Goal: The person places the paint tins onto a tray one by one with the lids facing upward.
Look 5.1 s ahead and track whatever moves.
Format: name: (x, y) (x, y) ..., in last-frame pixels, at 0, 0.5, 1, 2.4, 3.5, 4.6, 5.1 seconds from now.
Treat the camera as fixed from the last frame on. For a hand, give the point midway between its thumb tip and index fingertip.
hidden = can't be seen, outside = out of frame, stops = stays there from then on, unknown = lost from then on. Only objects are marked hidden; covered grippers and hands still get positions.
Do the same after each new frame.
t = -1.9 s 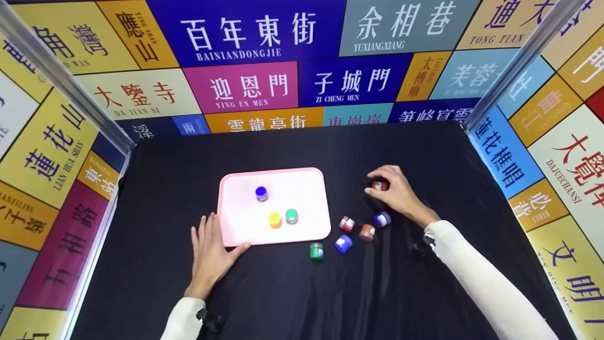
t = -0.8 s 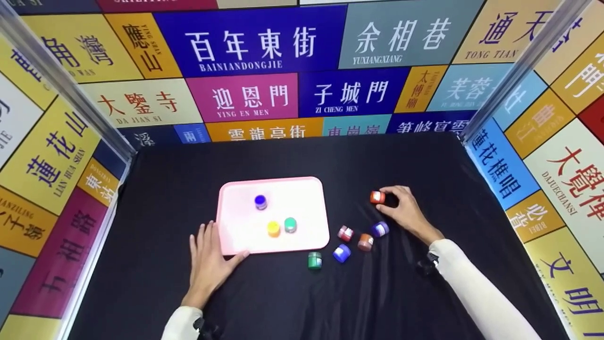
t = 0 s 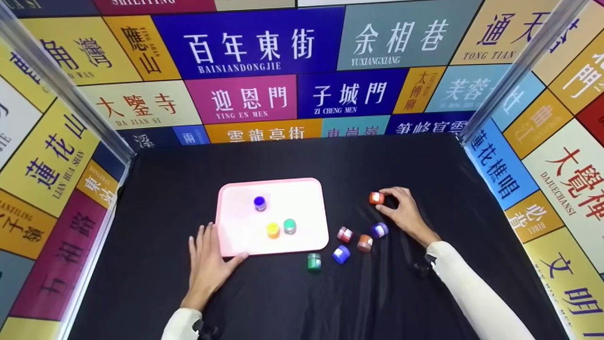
orange paint tin: (377, 198) (377, 198) (375, 197) (353, 200) (329, 208) (308, 219) (303, 223)
right hand: (384, 196) (383, 196) (383, 196) (358, 196) (332, 206) (312, 218) (307, 221)

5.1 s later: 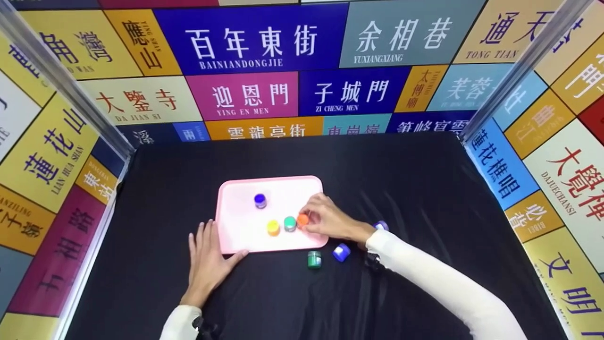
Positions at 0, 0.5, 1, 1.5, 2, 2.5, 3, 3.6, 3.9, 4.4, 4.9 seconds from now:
right hand: (307, 219) (316, 213) (343, 209) (368, 211) (385, 219) (392, 224) (393, 229) (387, 223) (384, 223) (384, 221) (384, 215)

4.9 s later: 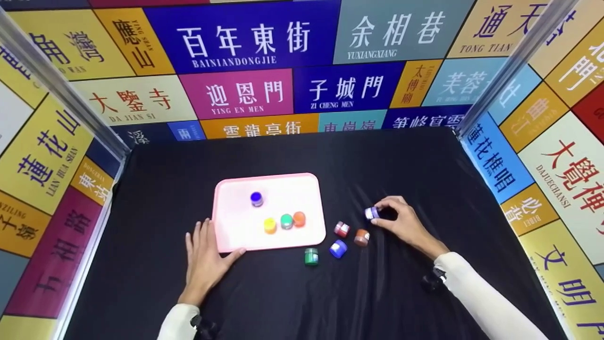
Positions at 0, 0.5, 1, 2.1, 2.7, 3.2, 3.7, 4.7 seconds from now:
purple paint tin: (372, 213) (369, 206) (359, 206) (335, 197) (319, 196) (305, 197) (293, 199) (282, 200)
right hand: (380, 211) (377, 204) (366, 203) (341, 193) (324, 193) (310, 193) (298, 196) (295, 194)

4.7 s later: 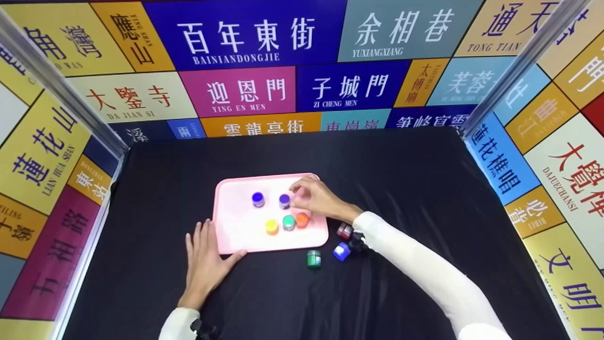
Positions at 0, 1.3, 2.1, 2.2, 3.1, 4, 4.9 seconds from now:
red paint tin: (344, 231) (344, 231) (345, 231) (345, 231) (343, 228) (342, 225) (331, 210)
right hand: (297, 195) (345, 206) (352, 225) (351, 226) (347, 227) (344, 224) (333, 209)

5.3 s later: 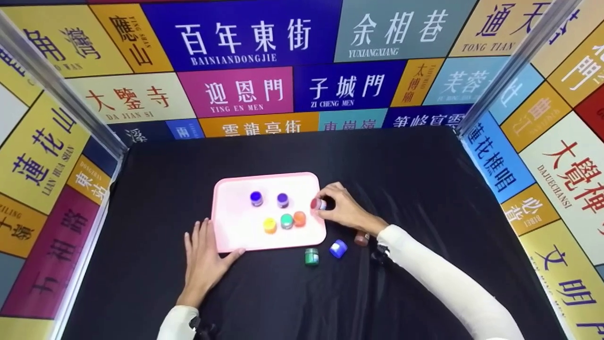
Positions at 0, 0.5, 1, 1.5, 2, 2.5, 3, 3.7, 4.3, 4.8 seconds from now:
red paint tin: (318, 204) (307, 201) stops
right hand: (321, 203) (311, 200) (307, 199) (309, 199) (325, 198) (347, 206) (362, 213) (371, 226) (369, 232) (369, 234)

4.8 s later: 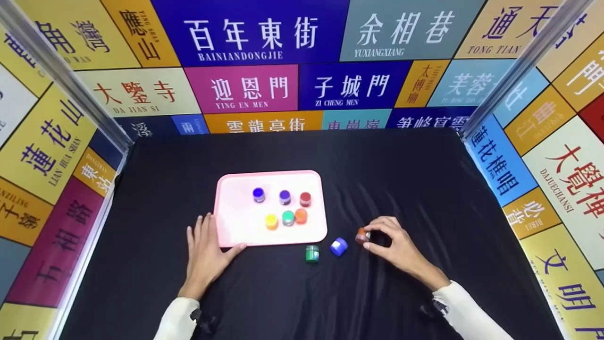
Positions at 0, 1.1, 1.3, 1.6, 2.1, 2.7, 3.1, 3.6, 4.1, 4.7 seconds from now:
brown paint tin: (362, 236) (366, 233) (366, 234) (365, 230) (355, 213) (337, 199) (328, 192) (316, 188) (306, 186) (304, 185)
right hand: (370, 233) (370, 228) (369, 231) (369, 226) (359, 209) (342, 195) (333, 189) (322, 182) (312, 180) (317, 178)

